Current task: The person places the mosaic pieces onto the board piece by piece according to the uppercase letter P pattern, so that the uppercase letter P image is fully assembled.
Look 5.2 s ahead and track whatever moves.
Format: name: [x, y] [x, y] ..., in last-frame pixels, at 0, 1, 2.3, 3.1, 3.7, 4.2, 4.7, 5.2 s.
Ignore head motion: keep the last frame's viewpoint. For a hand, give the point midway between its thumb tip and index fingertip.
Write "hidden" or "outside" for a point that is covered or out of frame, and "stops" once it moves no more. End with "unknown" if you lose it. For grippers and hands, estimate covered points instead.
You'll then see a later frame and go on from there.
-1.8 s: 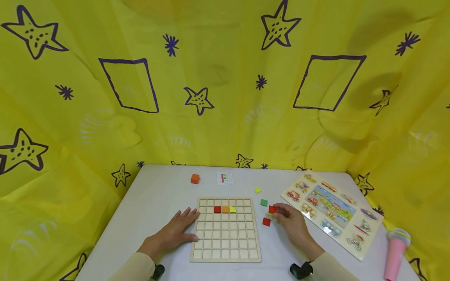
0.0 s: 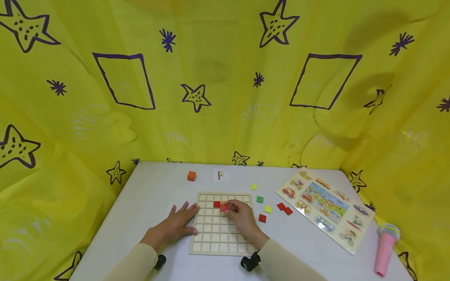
red square mosaic tile: [262, 219] [262, 219] [262, 219] [262, 219] [262, 219] [262, 218] [262, 216] [263, 209]
right hand: [227, 209] [221, 212] [224, 207] [263, 212] [266, 219] [267, 219] [267, 218] [268, 211]

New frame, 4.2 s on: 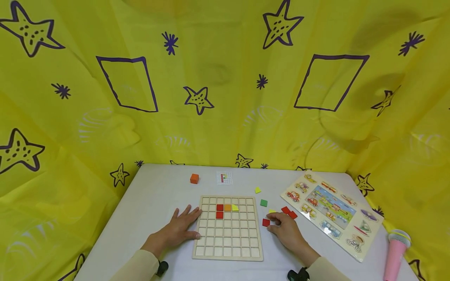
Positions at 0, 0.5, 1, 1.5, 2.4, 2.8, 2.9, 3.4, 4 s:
red square mosaic tile: [266, 222] [266, 220] [267, 213] [262, 210] [251, 208] [245, 208] [244, 208] [238, 208] [226, 215]
right hand: [271, 223] [271, 221] [272, 215] [266, 212] [256, 210] [250, 209] [249, 210] [243, 210] [230, 216]

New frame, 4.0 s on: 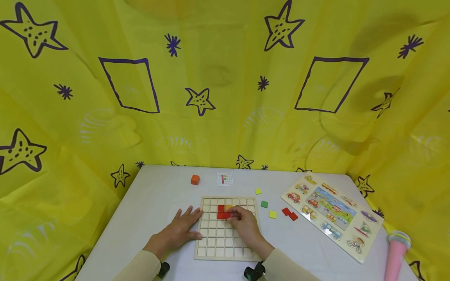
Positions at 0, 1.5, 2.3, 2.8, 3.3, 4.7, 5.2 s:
red square mosaic tile: [227, 215] [220, 223] stops
right hand: [231, 217] [224, 225] [234, 214] [277, 207] [296, 215] [294, 223] [294, 219]

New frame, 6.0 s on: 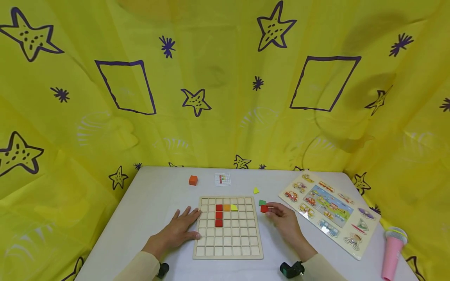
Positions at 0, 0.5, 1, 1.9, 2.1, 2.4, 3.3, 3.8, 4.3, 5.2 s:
red square mosaic tile: [264, 208] [247, 211] [230, 220] [220, 230] stops
right hand: [270, 210] [252, 212] [234, 221] [223, 231] [223, 232] [222, 232] [226, 227] [261, 208] [290, 209] [287, 212]

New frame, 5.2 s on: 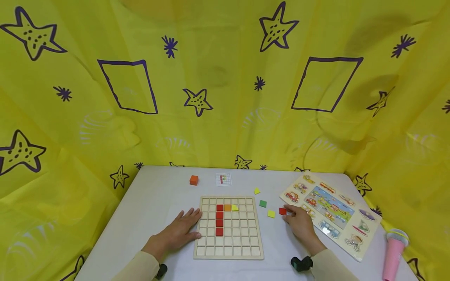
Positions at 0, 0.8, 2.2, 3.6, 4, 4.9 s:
red square mosaic tile: [283, 211] [284, 210] [263, 207] [224, 233] [219, 240] [219, 240]
right hand: [288, 212] [288, 212] [268, 208] [227, 235] [222, 241] [222, 243]

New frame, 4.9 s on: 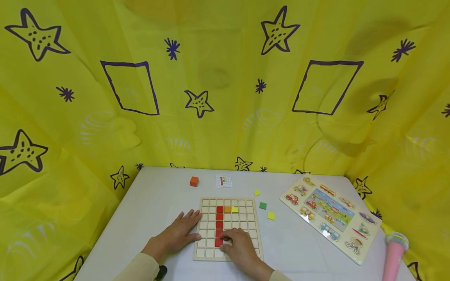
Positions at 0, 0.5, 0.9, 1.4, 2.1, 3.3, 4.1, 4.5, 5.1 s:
green square mosaic tile: [263, 205] [263, 205] [263, 205] [263, 205] [263, 205] [262, 208] [262, 202] [256, 201] [240, 203]
right hand: [222, 244] [223, 242] [229, 233] [251, 215] [268, 204] [266, 208] [267, 203] [260, 201] [245, 204]

